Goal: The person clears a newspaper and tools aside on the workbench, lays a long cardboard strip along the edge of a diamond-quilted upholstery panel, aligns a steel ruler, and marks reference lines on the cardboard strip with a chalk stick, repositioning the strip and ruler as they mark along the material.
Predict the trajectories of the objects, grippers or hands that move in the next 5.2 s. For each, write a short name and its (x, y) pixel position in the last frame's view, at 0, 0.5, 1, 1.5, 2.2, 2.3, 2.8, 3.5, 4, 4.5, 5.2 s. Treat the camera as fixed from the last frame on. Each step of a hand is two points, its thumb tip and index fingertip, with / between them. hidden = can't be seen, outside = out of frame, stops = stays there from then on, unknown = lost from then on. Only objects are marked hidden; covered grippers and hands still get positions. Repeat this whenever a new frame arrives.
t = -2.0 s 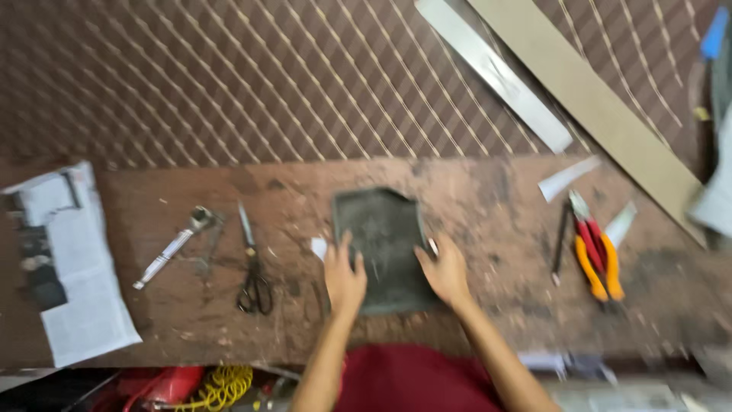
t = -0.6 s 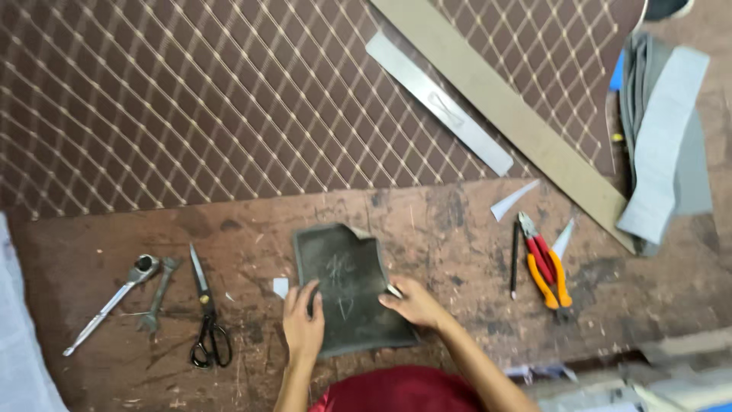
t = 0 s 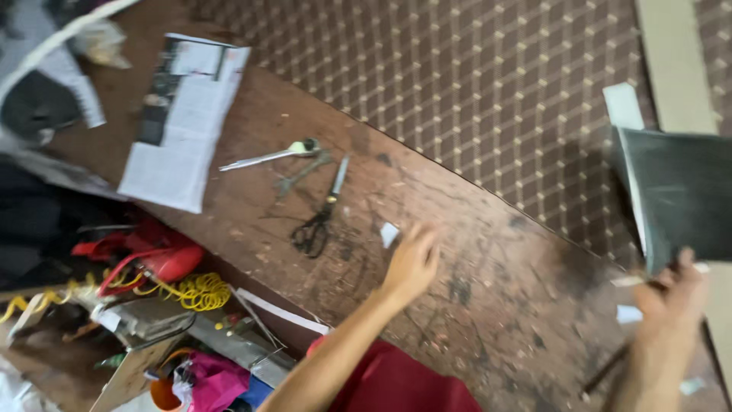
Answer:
dark green leather pattern piece: (681, 195) (699, 210) (699, 210) (699, 210) (699, 210) (699, 210) (699, 210) (699, 210) (699, 210) (699, 210) (552, 287)
black-handled scissors: (326, 208) (326, 208) (332, 208) (390, 261) (625, 387) (640, 394) outside outside stops
chrome ratchet wrench: (272, 156) (272, 156) (279, 165) (325, 197) (374, 203) (389, 219) (591, 337) outside outside outside outside
small open-ended spanner: (303, 173) (303, 173) (303, 173) hidden hidden hidden (617, 327) outside outside outside hidden
orange and red pliers: (651, 398) (651, 398) (651, 398) (651, 398) (651, 398) (651, 398) outside outside stops
white chalk stick: (629, 280) (457, 268) (352, 266) (391, 311) outside outside outside outside outside outside (607, 365)
left hand: (436, 247)/(446, 228) (312, 257)/(314, 242) (309, 193)/(297, 159) (330, 206)/(329, 188) (396, 233)/(400, 210) (404, 239)/(410, 214) (595, 342)/(602, 315) outside outside (589, 283)/(585, 255) (482, 294)/(477, 288)
right hand: (682, 248)/(682, 246) (440, 267)/(441, 257) (320, 216)/(349, 214) (381, 259)/(398, 259) (594, 386)/(619, 377) (606, 392)/(630, 381) outside outside outside outside (616, 333)/(629, 339)

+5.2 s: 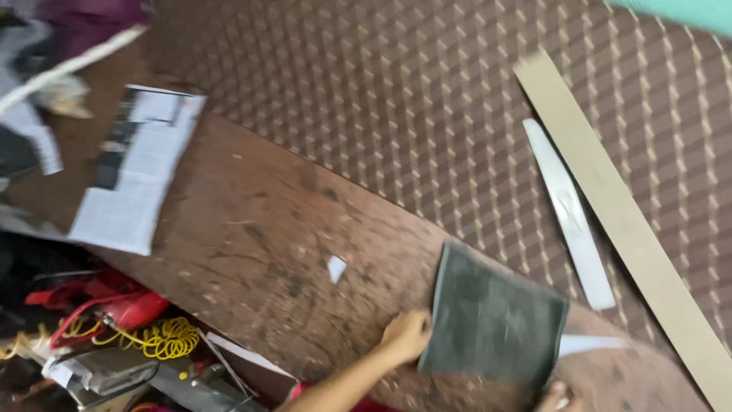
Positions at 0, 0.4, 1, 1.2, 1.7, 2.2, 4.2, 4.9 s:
dark green leather pattern piece: (494, 320) (477, 314) (451, 336) (448, 340) (437, 341) (425, 332) hidden outside
newspaper sheet: (140, 167) (140, 167) (148, 152) (152, 60) (343, 99) (313, 219) stops
brown diamond-quilted upholstery panel: (446, 114) (446, 114) (446, 114) (446, 114) (446, 114) (446, 114) (423, 163) (443, 187)
white chalk stick: (562, 403) (535, 410) outside outside outside (494, 280) hidden hidden
left hand: (432, 330)/(428, 324) (269, 254)/(258, 225) (162, 176)/(160, 148) (175, 123)/(175, 98) (334, 163)/(366, 152) (226, 142)/(216, 137) (185, 205)/(179, 214) (369, 353)/(412, 331)
right hand: (567, 366)/(581, 373) (515, 341)/(541, 340) (492, 396)/(518, 405) (479, 409)/outside outside (485, 260)/(485, 267) (450, 358)/(457, 371) outside

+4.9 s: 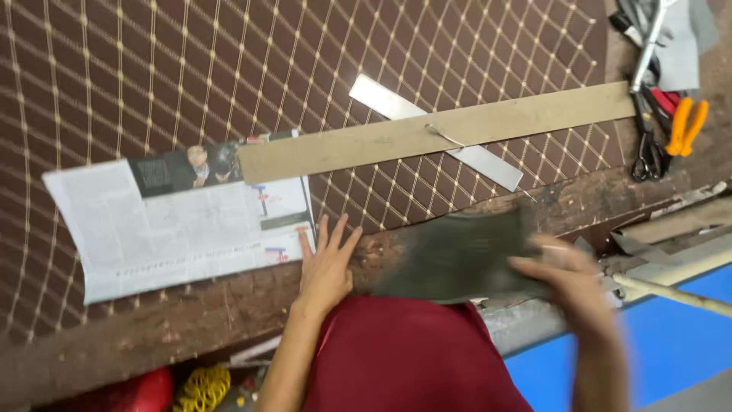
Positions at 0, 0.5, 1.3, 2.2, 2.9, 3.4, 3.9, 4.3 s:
dark green leather pattern piece: (463, 256) (509, 80) (502, 64) stops
brown diamond-quilted upholstery panel: (274, 86) (274, 86) (205, 81) (245, 65) (182, 43) (253, 30) (186, 19) (187, 69)
white chalk stick: hidden hidden (541, 201) (562, 206) hidden hidden hidden hidden
left hand: (342, 270)/(358, 225) (286, 281)/(278, 270) (176, 286)/(175, 288) unknown
right hand: (524, 264)/(527, 246) (564, 69)/(564, 85) (540, 169)/(545, 167) (543, 193)/(548, 201) (292, 159)/(292, 140) (315, 169)/(319, 148) (297, 174)/(303, 157) (316, 134)/(317, 128)

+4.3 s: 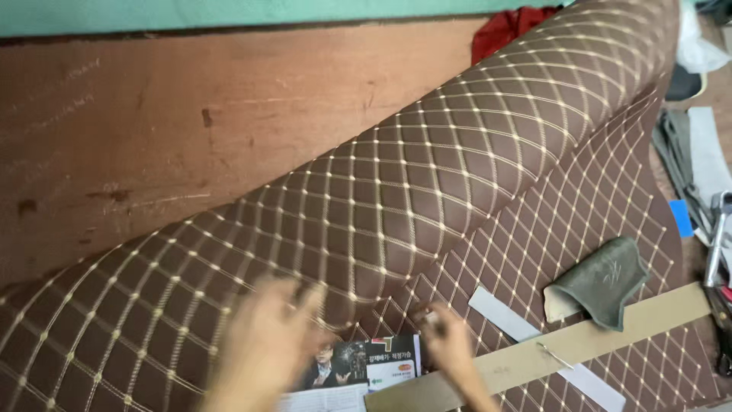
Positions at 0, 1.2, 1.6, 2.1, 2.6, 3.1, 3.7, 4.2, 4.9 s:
newspaper sheet: (343, 380) (343, 380) (343, 380) (343, 380) (343, 380) (343, 380) (295, 404) (40, 396) (33, 392)
brown diamond-quilted upholstery panel: (332, 263) (308, 203) (285, 212) (277, 265) outside stops
long cardboard strip: (549, 350) (549, 350) (549, 350) (549, 350) (543, 346) (526, 320) (516, 305) (486, 330) (349, 374)
left hand: (321, 339)/(316, 290) (180, 168)/(155, 127) (245, 161)/(215, 123) (238, 209)/(219, 202) (154, 411)/(123, 396) outside (245, 332)/(217, 318) (17, 404)/(10, 401) outside
right hand: (419, 316)/(417, 307) (380, 245)/(393, 186) (345, 203)/(363, 160) (360, 200)/(373, 171) (461, 362)/(483, 336) (502, 325)/(535, 312) (483, 318)/(508, 307) (419, 336)/(430, 313) (165, 366)/(184, 326)

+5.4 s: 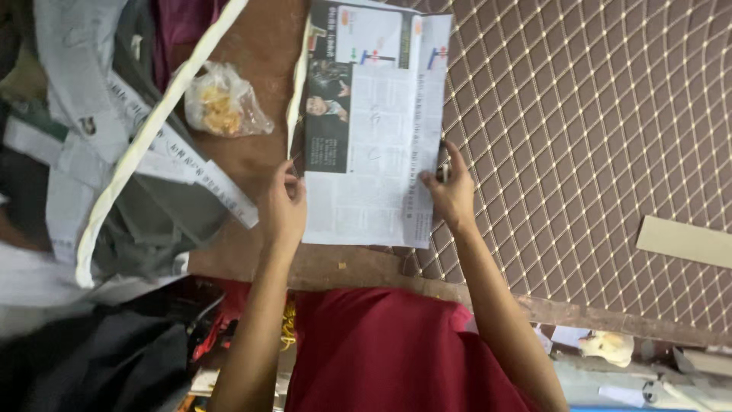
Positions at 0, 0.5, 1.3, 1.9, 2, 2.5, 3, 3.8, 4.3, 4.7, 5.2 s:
newspaper sheet: (372, 126) (373, 147) (374, 142) (373, 132) (372, 133) (372, 146) (370, 150) (368, 124) (370, 125) (371, 129) (369, 137)
white chalk stick: (444, 173) (447, 180) (444, 180) (437, 182) (437, 181) (435, 183) (434, 193) (434, 211) stops
left hand: (304, 184)/(291, 165) (321, 168)/(313, 136) (282, 166)/(276, 144) (312, 174)/(303, 139) (310, 172)/(302, 137) (330, 184)/(336, 158) (360, 202)/(361, 167) (293, 156)/(281, 138) (306, 160)/(284, 137) (305, 156)/(291, 133) (303, 153)/(292, 130)
right hand: (425, 176)/(448, 142) (426, 181)/(447, 152) (422, 178)/(442, 154) (419, 179)/(437, 153) (420, 179)/(438, 154) (415, 179)/(438, 154) (407, 219)/(420, 180) (412, 210)/(433, 179) stops

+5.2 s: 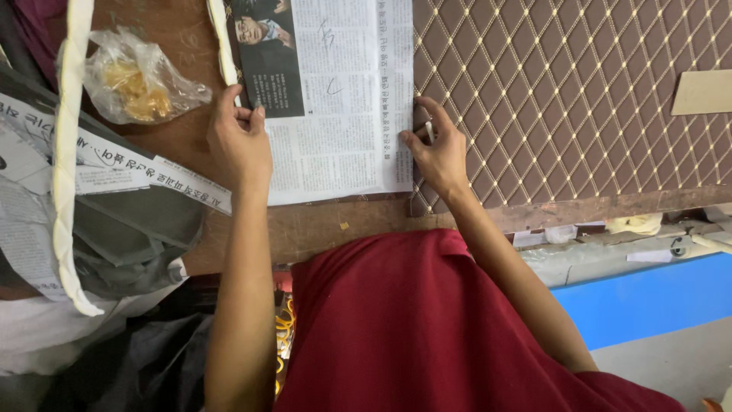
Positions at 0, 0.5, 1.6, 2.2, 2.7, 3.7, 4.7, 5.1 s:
newspaper sheet: (329, 69) (331, 67) (330, 50) (326, 53) (314, 42) (293, 32) stops
white chalk stick: (429, 132) (427, 131) hidden hidden (474, 184) (476, 245) hidden hidden
left hand: (263, 111)/(239, 87) (263, 107)/(242, 82) (352, 157)/(333, 117) outside outside (381, 58)/(373, 11) (362, 63)/(354, 15) (351, 75)/(345, 22)
right hand: (404, 134)/(421, 95) (403, 135)/(418, 97) (394, 169)/(403, 100) (395, 167)/(403, 101) (397, 181)/(400, 136) (414, 237)/(403, 212) (565, 166)/(567, 161) outside

